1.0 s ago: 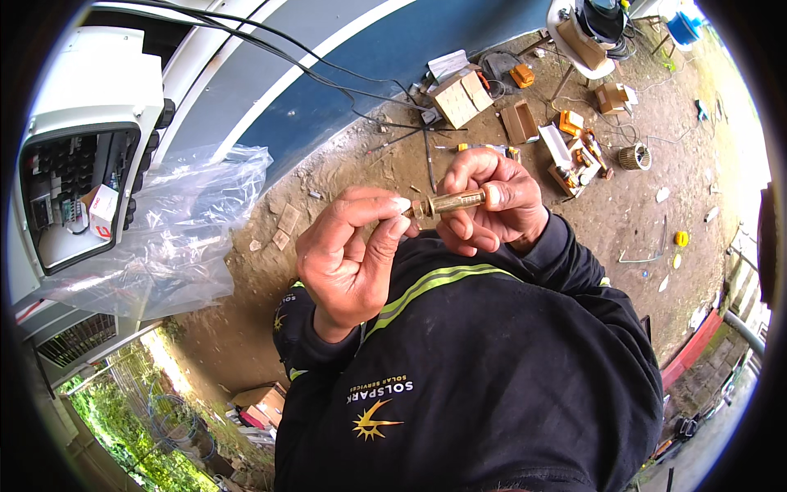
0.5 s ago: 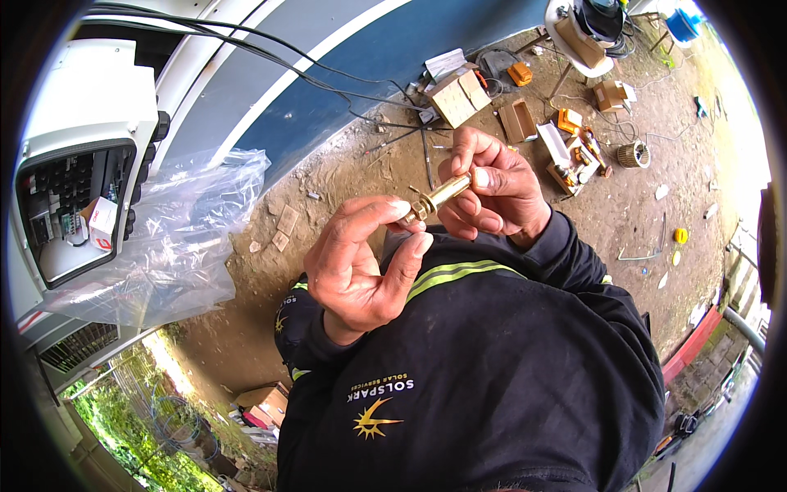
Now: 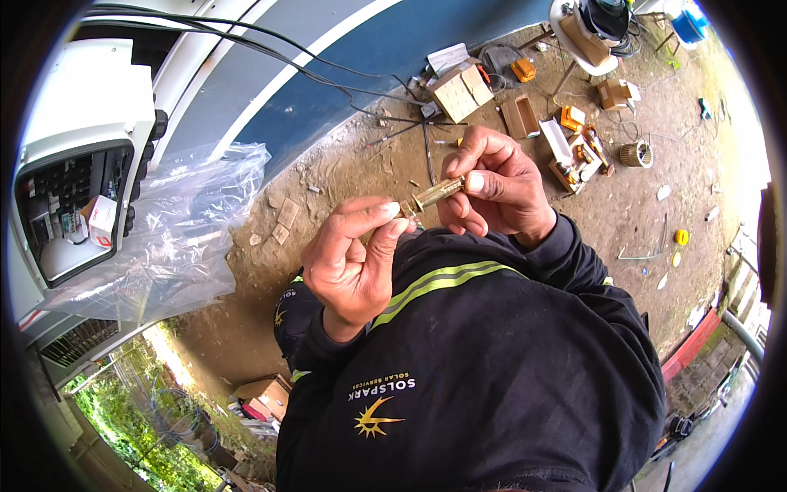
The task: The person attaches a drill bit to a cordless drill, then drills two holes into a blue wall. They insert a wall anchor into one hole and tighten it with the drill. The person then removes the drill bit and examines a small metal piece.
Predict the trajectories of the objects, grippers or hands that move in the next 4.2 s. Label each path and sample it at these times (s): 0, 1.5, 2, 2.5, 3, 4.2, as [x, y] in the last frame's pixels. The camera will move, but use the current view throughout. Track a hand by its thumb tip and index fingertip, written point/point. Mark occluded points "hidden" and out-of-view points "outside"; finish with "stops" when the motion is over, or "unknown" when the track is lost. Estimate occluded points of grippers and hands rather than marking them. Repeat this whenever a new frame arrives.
brass sleeve anchor bolt: [434, 194] [287, 183] [206, 106] [205, 99] stops
left hand: [397, 219]/[387, 207] [283, 191]/[288, 186] [205, 107]/[208, 107] [205, 97]/[209, 98] [203, 96]/[206, 96] [209, 100]/[202, 104]
right hand: [475, 175]/[455, 169] [322, 175]/[311, 164] [411, 219]/[416, 215] [391, 224]/[395, 219] [387, 220]/[391, 216] [382, 222]/[386, 215]

